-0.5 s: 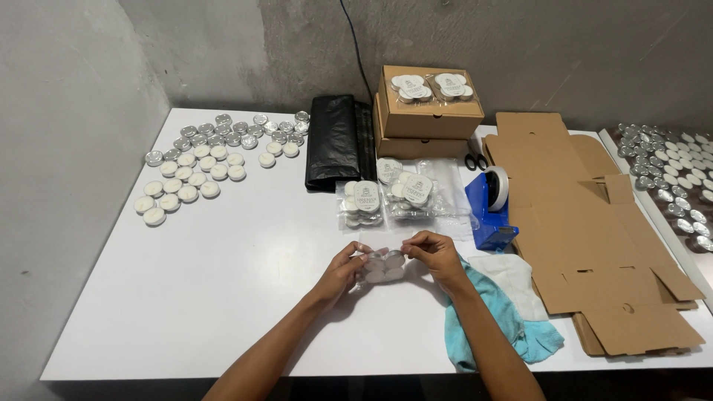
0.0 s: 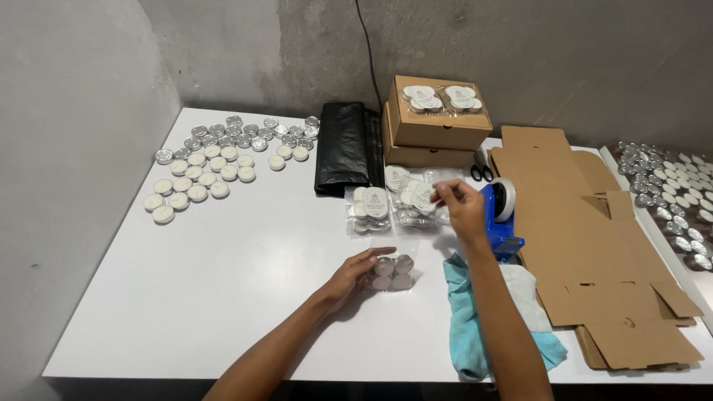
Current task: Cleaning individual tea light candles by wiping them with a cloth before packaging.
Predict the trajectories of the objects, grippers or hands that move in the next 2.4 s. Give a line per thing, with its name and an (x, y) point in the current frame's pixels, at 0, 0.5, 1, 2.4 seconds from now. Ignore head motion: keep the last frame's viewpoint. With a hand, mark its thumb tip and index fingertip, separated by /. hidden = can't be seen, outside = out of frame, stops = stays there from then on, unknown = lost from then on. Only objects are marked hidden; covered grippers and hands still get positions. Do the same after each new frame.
round white paper label: (397, 177) (394, 174) (398, 170) (401, 254)
right hand: (436, 185)/(434, 188) (391, 178)/(398, 171) (400, 168)/(405, 159) (405, 243)/(405, 245)

